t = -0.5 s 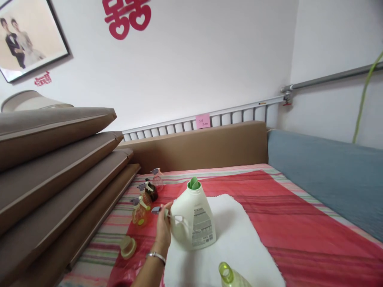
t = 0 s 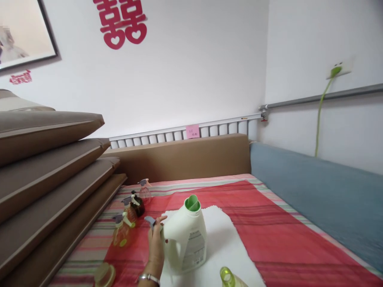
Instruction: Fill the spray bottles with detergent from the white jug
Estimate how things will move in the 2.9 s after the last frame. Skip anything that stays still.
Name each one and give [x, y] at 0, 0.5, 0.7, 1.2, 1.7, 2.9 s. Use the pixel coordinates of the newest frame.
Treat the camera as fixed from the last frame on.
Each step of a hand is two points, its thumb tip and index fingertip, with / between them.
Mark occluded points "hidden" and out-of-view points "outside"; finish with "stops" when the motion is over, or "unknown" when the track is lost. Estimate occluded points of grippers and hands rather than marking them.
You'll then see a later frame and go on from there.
white detergent jug with green spout: [187, 238] [190, 252] [192, 252] [197, 252] stops
ribbed yellow plastic bottle: hidden [284, 266] [284, 244] [270, 230] [266, 220] [231, 212]
gray trigger spray head with tube: [151, 222] [164, 215] [168, 214] [175, 215] stops
left hand: [161, 219]/[167, 217] [173, 214]/[177, 217] [178, 216]/[181, 220] [183, 217]/[186, 223] [180, 217]/[184, 223] [181, 219]/[185, 225]

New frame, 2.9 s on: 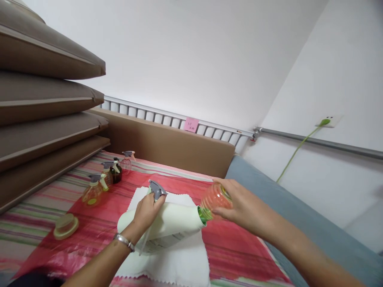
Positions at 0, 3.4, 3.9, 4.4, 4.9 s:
white detergent jug with green spout: [169, 224] [170, 225] [170, 225] [170, 224] [159, 221]
gray trigger spray head with tube: [157, 190] [152, 193] [153, 193] [152, 192] [139, 192]
left hand: [164, 194]/[164, 200] [158, 197]/[159, 203] [158, 197]/[158, 204] [158, 198]/[159, 202] [147, 194]/[150, 198]
right hand: [216, 206]/[212, 181] [207, 211]/[202, 184] unknown

